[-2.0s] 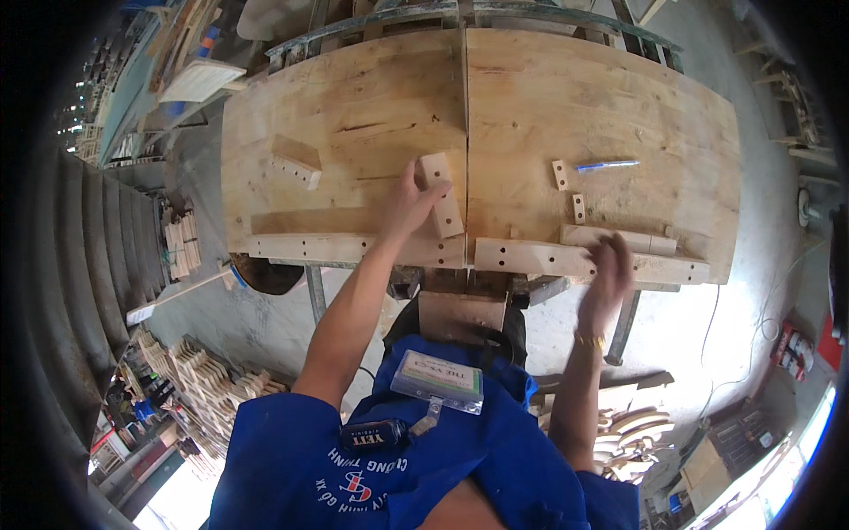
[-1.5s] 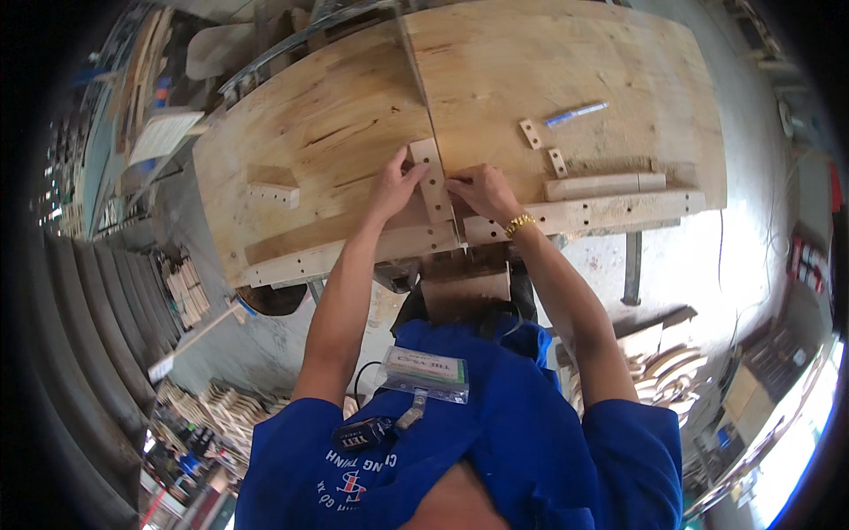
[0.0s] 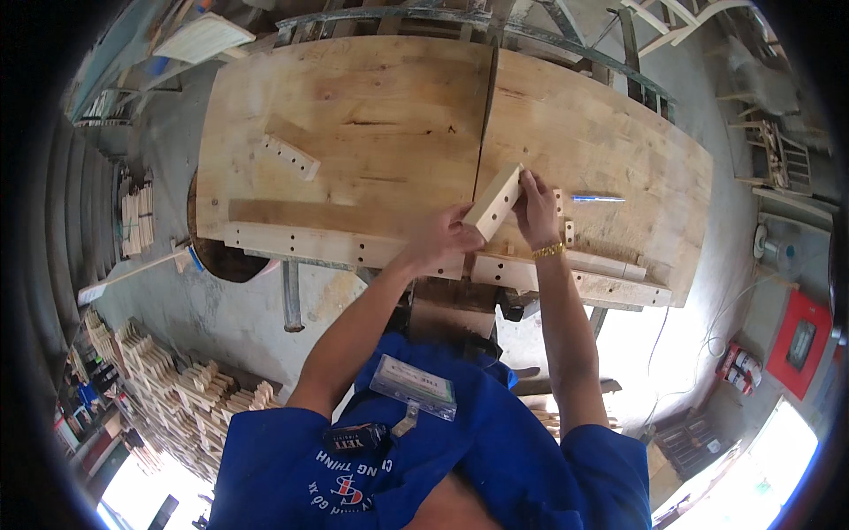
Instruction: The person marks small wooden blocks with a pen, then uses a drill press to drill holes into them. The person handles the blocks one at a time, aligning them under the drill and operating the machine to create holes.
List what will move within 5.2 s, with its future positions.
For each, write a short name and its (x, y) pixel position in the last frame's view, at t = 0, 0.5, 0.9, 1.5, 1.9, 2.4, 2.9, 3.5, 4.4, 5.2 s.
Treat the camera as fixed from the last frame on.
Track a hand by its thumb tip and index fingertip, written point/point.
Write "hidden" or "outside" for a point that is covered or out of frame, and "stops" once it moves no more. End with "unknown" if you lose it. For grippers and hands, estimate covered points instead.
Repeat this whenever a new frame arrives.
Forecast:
wooden block with three holes: (494, 205) (460, 212) (447, 222) (450, 223) (448, 221) (458, 222) (462, 220) (462, 220) (459, 213) (460, 188)
left hand: (481, 230)/(478, 210) (454, 199)/(447, 166) (440, 208)/(435, 180) (440, 210)/(439, 179) (441, 208)/(438, 176) (449, 222)/(447, 186) (456, 217)/(453, 178) (461, 210)/(459, 177) (457, 227)/(452, 197) (466, 167)/(466, 142)
right hand: (523, 171)/(511, 168) (512, 229)/(516, 214) (518, 258)/(521, 245) (514, 262)/(518, 245) (512, 258)/(517, 241) (476, 233)/(476, 222) (478, 229)/(478, 222) (476, 229)/(476, 221) (517, 321)/(520, 309) (466, 227)/(473, 227)

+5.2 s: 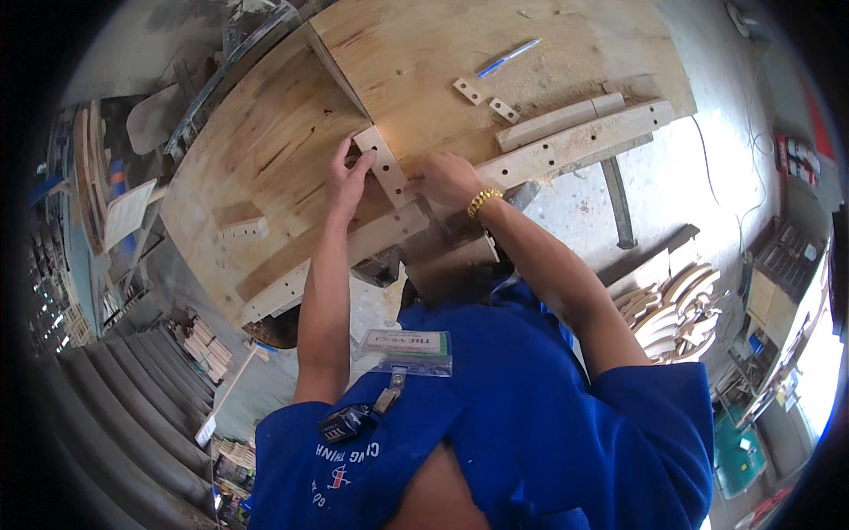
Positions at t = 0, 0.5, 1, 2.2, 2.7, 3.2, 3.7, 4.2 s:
wooden block with three holes: (383, 167) (389, 167) (397, 174) (397, 186) (397, 185) (398, 185) (394, 172) (394, 170)
left hand: (373, 151)/(363, 131) (376, 152)/(369, 133) (381, 164)/(364, 144) (382, 170)/(366, 151) (381, 169)/(364, 152) (382, 168)/(365, 149) (378, 154)/(358, 137) (379, 152)/(354, 132)
right hand: (408, 191)/(417, 185) (411, 190)/(418, 183) (429, 192)/(430, 183) (490, 226)/(488, 223) (492, 227)/(489, 221) (494, 221)/(491, 218) (488, 204)/(489, 201) (490, 197)/(493, 194)

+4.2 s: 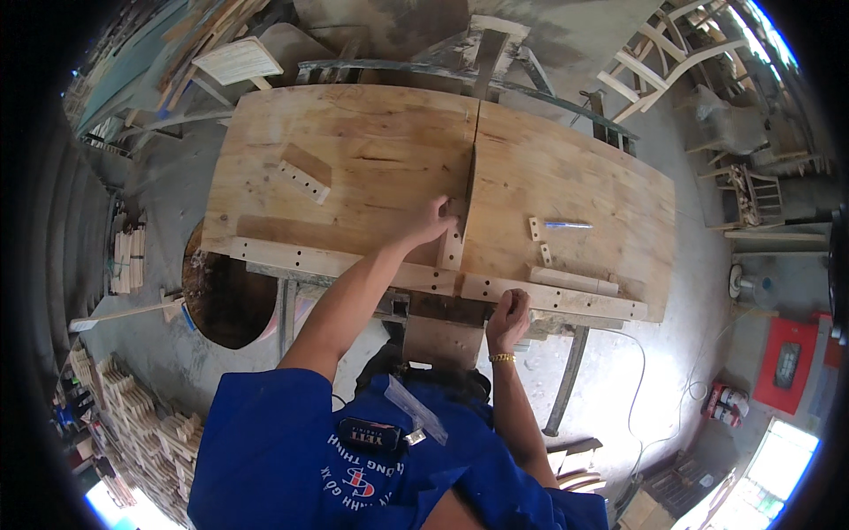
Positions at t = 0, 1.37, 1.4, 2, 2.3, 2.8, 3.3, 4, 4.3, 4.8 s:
wooden block with three holes: (452, 238) (461, 238) (468, 243) (431, 195) (417, 211) (281, 211) (275, 206) stops
wooden block with several staggered holes: (304, 182) (304, 182) (304, 182) (304, 182) (304, 182) (304, 182) (320, 187) (458, 225) (460, 236) (472, 225)
thin wooden wedge offcut: hidden (487, 248) (487, 248) (504, 240) (523, 249) hidden hidden hidden hidden hidden
wooden sliding saw table: (472, 192) (478, 203) (485, 206) (469, 192) stops
left hand: (459, 220)/(447, 196) (457, 215)/(452, 194) (455, 215)/(451, 195) (422, 156)/(438, 156) (405, 173)/(423, 181) (288, 176)/(281, 186) (335, 173)/(313, 169) (459, 228)/(458, 197) (459, 224)/(459, 201) (460, 241)/(459, 214)
right hand: (511, 291)/(511, 292) (524, 295)/(527, 295) (524, 295)/(526, 295) (495, 254)/(509, 253) (500, 262)/(504, 257) (509, 274)/(510, 276) (494, 283)/(497, 267) (459, 249)/(456, 228) (466, 244)/(453, 234) (477, 211)/(474, 203)

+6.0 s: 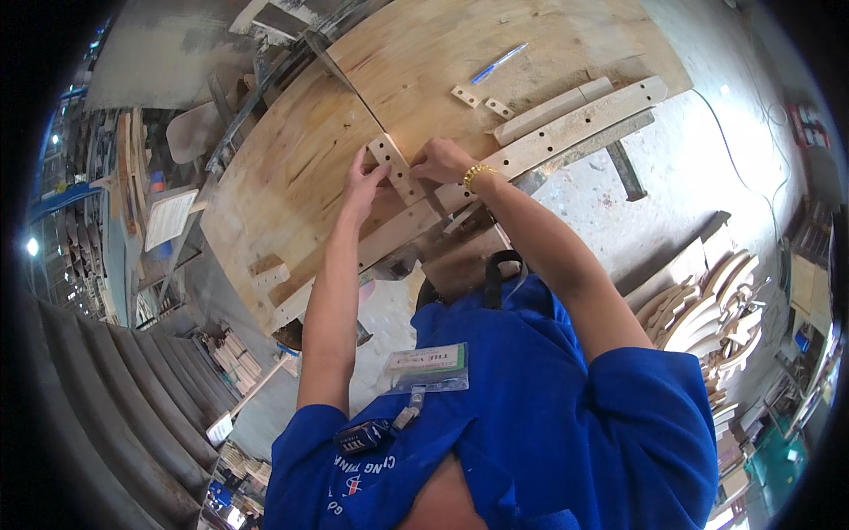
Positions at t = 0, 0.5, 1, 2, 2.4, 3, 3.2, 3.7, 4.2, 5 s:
right hand: (412, 174)/(413, 168) (413, 175)/(415, 170) (415, 174)/(415, 170) (419, 171)/(421, 169) (473, 152)/(470, 147) (472, 189)/(473, 181) stops

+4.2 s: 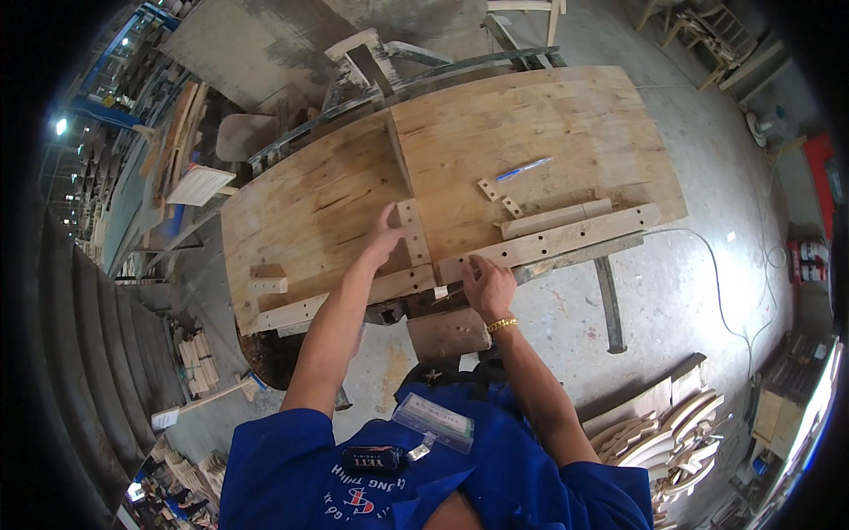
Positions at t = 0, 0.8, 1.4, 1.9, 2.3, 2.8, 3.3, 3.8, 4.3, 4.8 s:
wooden block with several staggered holes: (413, 233) (418, 233) (418, 235) (423, 236) (420, 236) (424, 236) (423, 236) (415, 245) stops
thin wooden wedge offcut: hidden hidden hidden hidden hidden hidden (433, 239) (433, 239) (449, 237) (464, 231)
wooden sliding saw table: (410, 188) (417, 190) (416, 196) (416, 198) (416, 200) (419, 202) (420, 203) (408, 199) (415, 202) (415, 202)
left hand: (415, 226)/(394, 199) (418, 229)/(400, 204) (418, 228)/(397, 201) (423, 231)/(401, 208) (423, 232)/(400, 207) (421, 233)/(401, 204) (421, 234)/(403, 203) (417, 240)/(400, 213) stops
right hand: (469, 263)/(474, 258) (469, 264)/(475, 257) (469, 264)/(475, 256) (475, 265)/(481, 257) (476, 265)/(482, 258) (479, 263)/(486, 258) (482, 262)/(487, 260) (474, 274)/(481, 268) (450, 230)/(453, 219) (457, 231)/(457, 221)

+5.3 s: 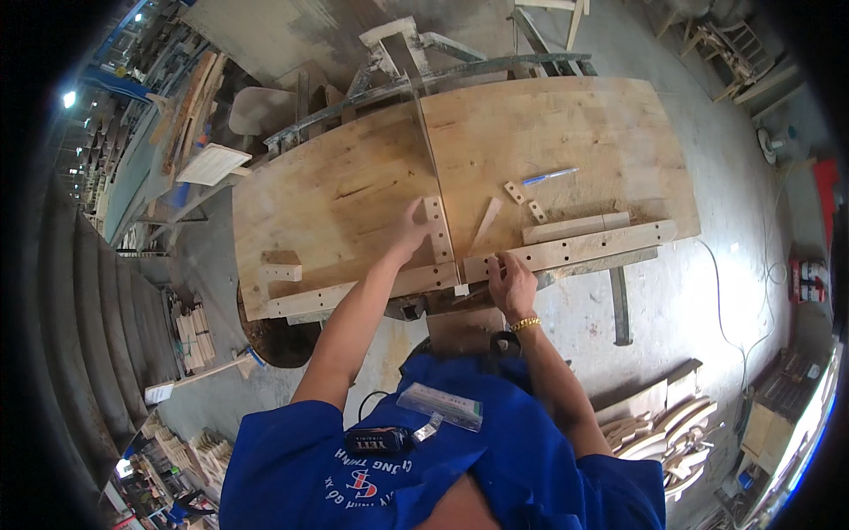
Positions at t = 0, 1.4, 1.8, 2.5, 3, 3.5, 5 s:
wooden block with several staggered holes: (438, 229) (439, 228) (437, 229) (441, 227) (441, 226) (435, 224) (433, 257)
left hand: (437, 225)/(421, 199) (443, 220)/(421, 193) (442, 220)/(418, 194) (440, 220)/(416, 193) (439, 222)/(421, 192) (434, 219)/(418, 189) (352, 237)/(364, 233)
right hand: (493, 259)/(497, 258) (497, 256)/(500, 258) (498, 256)/(501, 258) (503, 254)/(507, 261) (504, 254)/(508, 260) (502, 253)/(506, 258) (452, 273)/(451, 250)

